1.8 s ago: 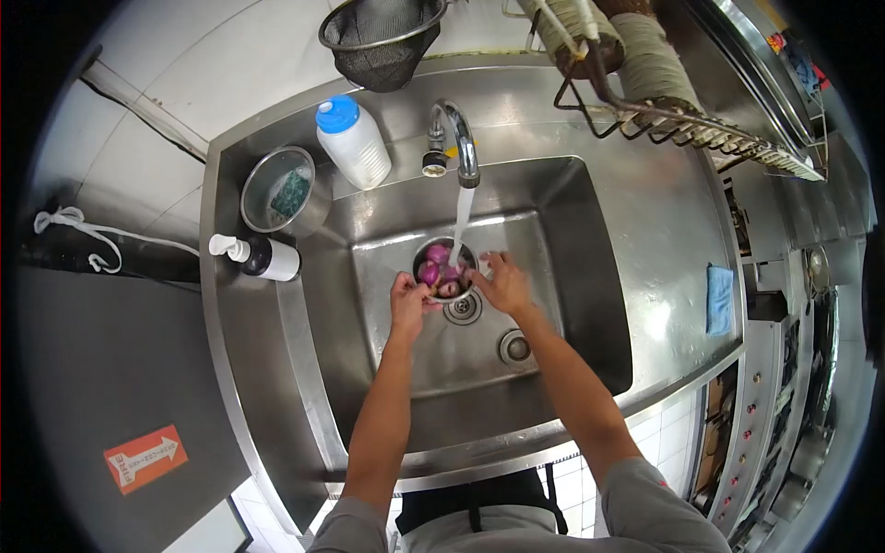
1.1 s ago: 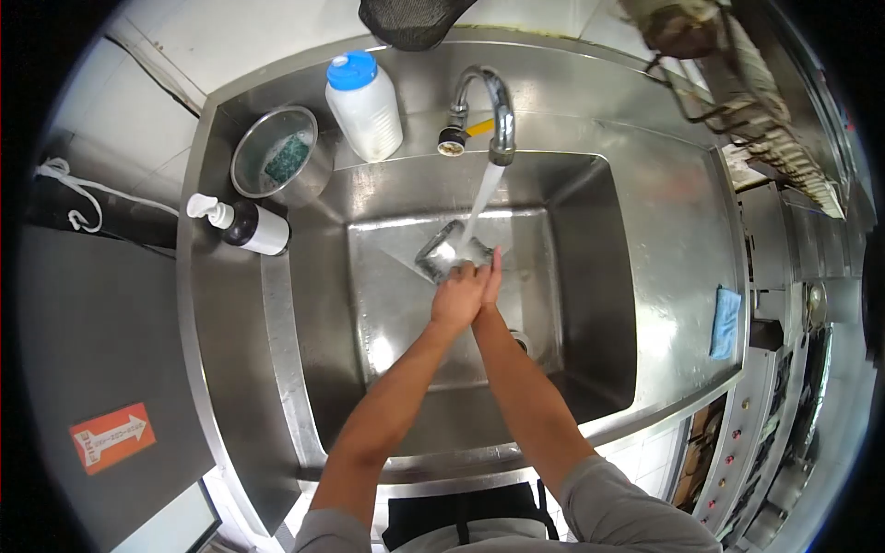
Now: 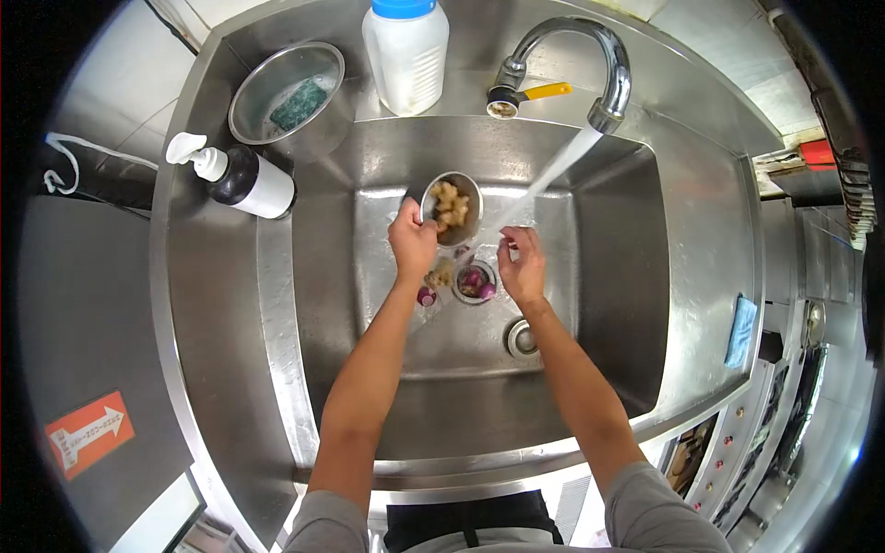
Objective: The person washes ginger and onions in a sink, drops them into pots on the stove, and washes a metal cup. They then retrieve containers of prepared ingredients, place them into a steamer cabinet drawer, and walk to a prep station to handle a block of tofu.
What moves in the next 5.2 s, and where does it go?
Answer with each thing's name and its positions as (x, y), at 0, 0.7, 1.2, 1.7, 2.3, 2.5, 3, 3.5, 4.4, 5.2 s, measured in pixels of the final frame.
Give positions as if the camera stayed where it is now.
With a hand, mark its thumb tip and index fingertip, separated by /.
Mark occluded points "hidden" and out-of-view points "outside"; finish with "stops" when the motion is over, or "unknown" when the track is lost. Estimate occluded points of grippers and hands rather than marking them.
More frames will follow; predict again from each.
small metal cup: (451, 209) (480, 218) (458, 223) (427, 228) stops
large bunch of ginger: (449, 205) (478, 235) (498, 258) (490, 240) (481, 219) (473, 224) (455, 218) (469, 224) hidden (425, 296)
bunch of three red onions: (476, 282) (476, 282) (476, 282) (476, 282) (476, 282) (476, 282) (476, 282) (476, 282) (476, 282) (482, 258)
left hand: (425, 222)/(417, 221) (463, 221)/(465, 213) (444, 216)/(429, 229) (472, 222)/(468, 221) (491, 213)/(475, 206) (460, 199)/(453, 202) (472, 212)/(459, 209) (497, 217)/(485, 218) (484, 221)/(478, 234) (420, 286)/(413, 285)
right hand: (505, 244)/(504, 228) (452, 256)/(450, 233) (486, 234)/(473, 239) (479, 222)/(464, 226) (499, 222)/(508, 215) (503, 219)/(487, 212) (505, 219)/(494, 226) (491, 241)/(494, 227) (488, 228)/(484, 236) (464, 263)/(470, 247)

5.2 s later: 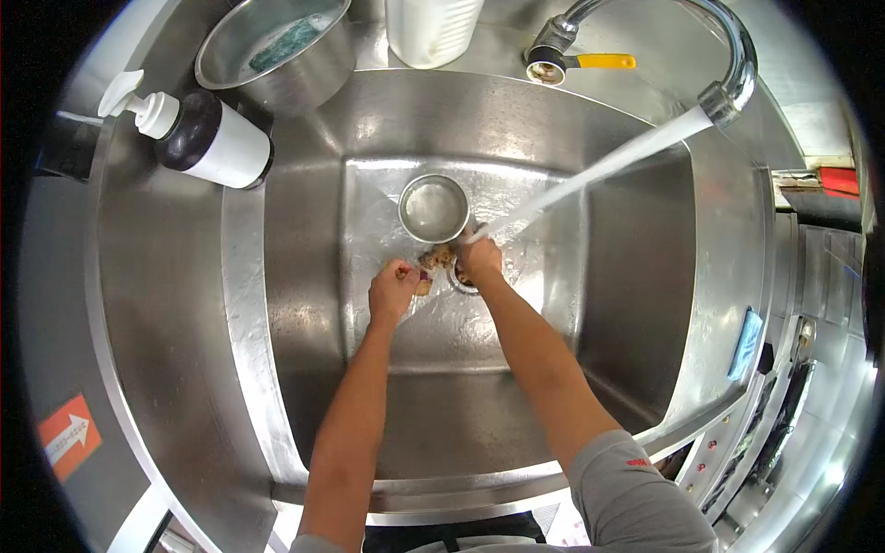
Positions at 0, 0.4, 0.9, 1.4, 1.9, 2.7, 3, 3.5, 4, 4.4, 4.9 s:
large bunch of ginger: (419, 283) (408, 288) (405, 281) (435, 265) (482, 258) (400, 241) (450, 244) (491, 250) (477, 257) (476, 240) (479, 210)
small bunch of ginger: (437, 257) (437, 257) (437, 257) hidden hidden (448, 264) (496, 213) (507, 243) (504, 233) (502, 226) (500, 215)
bunch of three red onions: (498, 246) (501, 235) (521, 293) stops
left hand: (413, 272)/(405, 271) (402, 276)/(398, 277) (400, 267)/(393, 267) (427, 251)/(422, 250) (487, 230)/(484, 231) (388, 231)/(397, 240) (442, 232)/(446, 243) (481, 235)/(484, 240) (488, 243)/(481, 235) (472, 227)/(467, 229) (470, 204)/(469, 207)
right hand: (463, 248)/(470, 230) (485, 239)/(500, 228) (456, 286)/(464, 266) (470, 210)/(470, 238) (502, 207)/(494, 221) (445, 265)/(456, 248) (499, 216)/(504, 207) (512, 225)/(515, 220) (492, 233)/(486, 231) (503, 218)/(497, 203) (499, 230)/(508, 199)

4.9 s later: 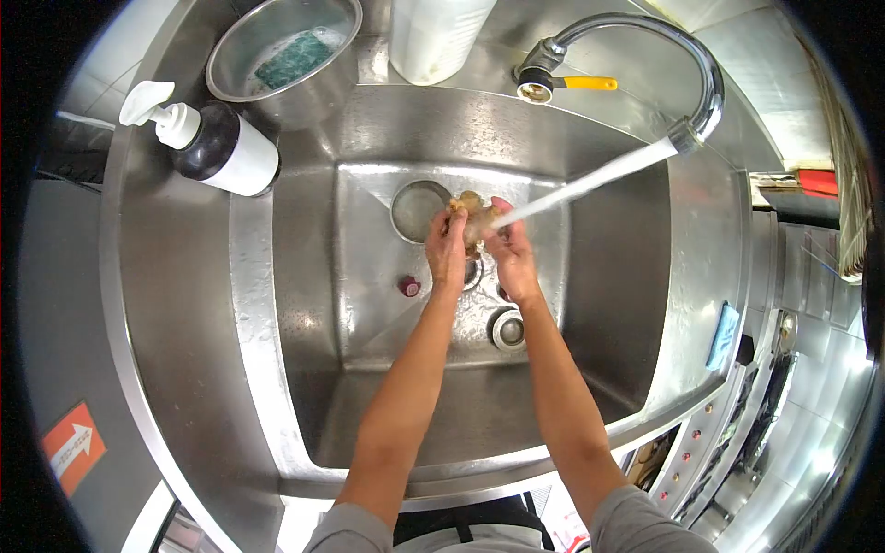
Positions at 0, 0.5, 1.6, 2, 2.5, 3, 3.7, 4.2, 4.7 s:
large bunch of ginger: (470, 216) (460, 292) (433, 325) (433, 325) (433, 325) (406, 315) (421, 321) (415, 324) (490, 236)
small bunch of ginger: (489, 221) (499, 272) (459, 290) (459, 290) (438, 295) (428, 302) (471, 233) (457, 247) (548, 272)
left hand: (461, 210)/(459, 212) (461, 276)/(449, 272) (473, 198)/(472, 217) (490, 191)/(483, 217) (474, 244)/(469, 237) (434, 334)/(416, 310) (425, 336)/(421, 309) (420, 336)/(412, 307) (491, 219)/(480, 210)
right hand: (488, 234)/(496, 205) (507, 247)/(508, 250) (475, 215)/(482, 222) (506, 193)/(501, 212) (445, 295)/(446, 273) (428, 312)/(423, 294) (464, 241)/(471, 222) (457, 240)/(453, 228) (539, 257)/(539, 245)

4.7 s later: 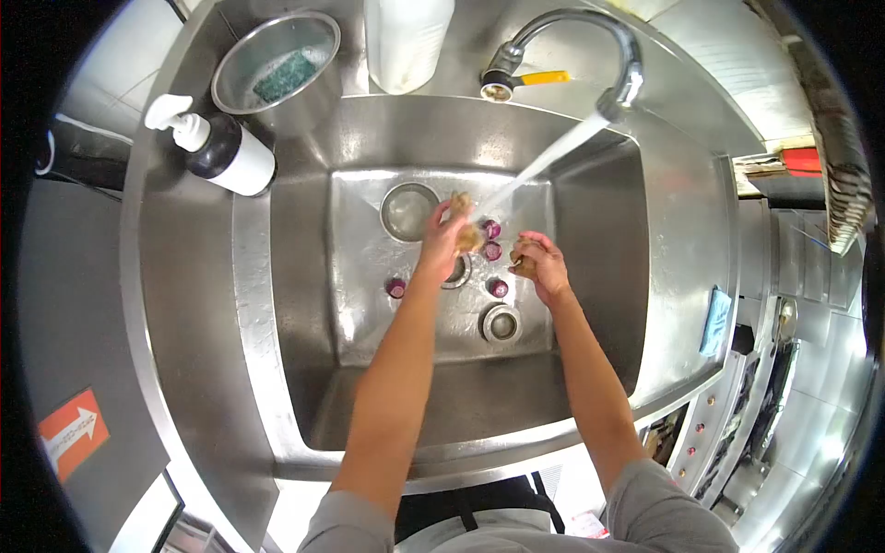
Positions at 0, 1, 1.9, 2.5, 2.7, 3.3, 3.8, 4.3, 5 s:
large bunch of ginger: (465, 225) (613, 418) (684, 515) (720, 547) (730, 549) (734, 541) hidden hidden hidden
small bunch of ginger: (524, 259) (675, 522) outside outside outside (727, 548) hidden hidden hidden
left hand: (470, 212)/(462, 206) (584, 360)/(572, 346) (678, 497)/(679, 488) (714, 540)/(718, 533) (726, 544)/(732, 539) (732, 541)/(737, 533) (727, 536)/(732, 531) (711, 535)/(715, 532) (674, 520)/(674, 515)
right hand: (519, 247)/(520, 236) (651, 496)/(664, 490) outside outside outside (729, 544)/(728, 545) (725, 537)/(727, 539) (705, 540)/(704, 542) (726, 461)/(731, 456)

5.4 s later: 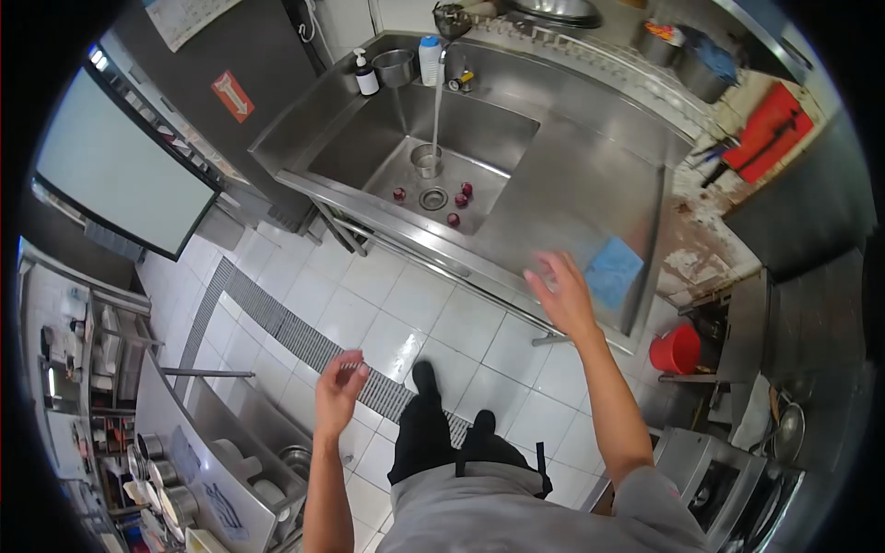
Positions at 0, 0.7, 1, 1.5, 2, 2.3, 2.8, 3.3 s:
small red onion: (400, 194) (420, 181) (425, 178) (430, 175) (432, 139) (414, 181) (460, 317) (526, 512)
bunch of three red onions: (460, 202) (460, 202) (458, 183) (466, 189) (434, 143) (450, 197) (400, 394) (369, 542)
left hand: (367, 368)/(361, 355) (403, 195)/(405, 192) (417, 191)/(415, 189) (434, 171)/(437, 174) (432, 131)/(436, 134) (421, 195)/(417, 188) unknown
right hand: (532, 278)/(538, 258) (442, 221)/(445, 210) (463, 190)/(475, 182) (464, 193)/(475, 184) (439, 137)/(443, 138) (445, 201)/(446, 199) unknown

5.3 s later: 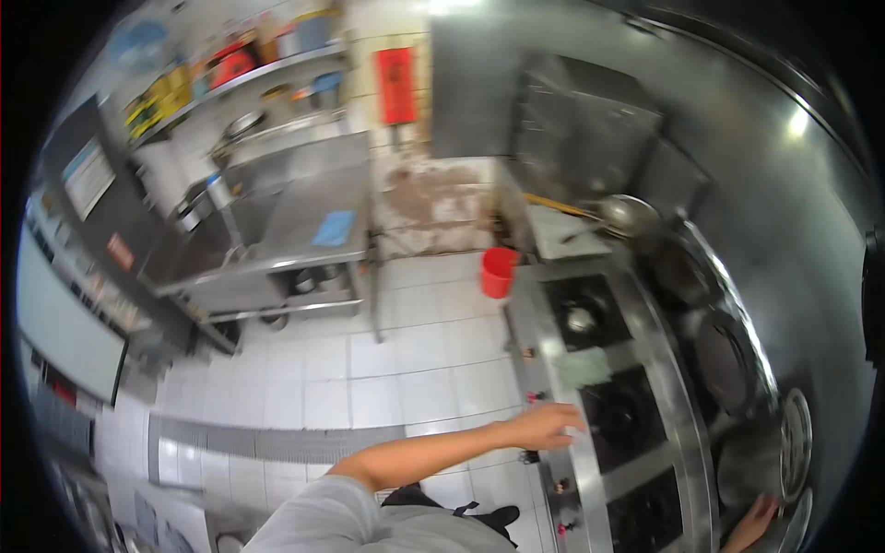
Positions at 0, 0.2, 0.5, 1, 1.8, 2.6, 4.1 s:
small metal cup: (243, 256) (243, 256) (243, 256) (243, 256) (247, 259) (232, 246) (239, 229)
left hand: (572, 442)/(581, 431) (387, 392)/(390, 381) (278, 358)/(279, 351) (223, 267)/(222, 262) (246, 267)/(248, 265) (223, 236)/(232, 243) (227, 229)/(230, 235)
right hand: (764, 498)/(774, 494) (624, 463)/(632, 457) (435, 342)/(441, 333) (285, 226)/(285, 221) (199, 201)/(198, 197) (222, 218)/(220, 214) (231, 232)/(236, 230)

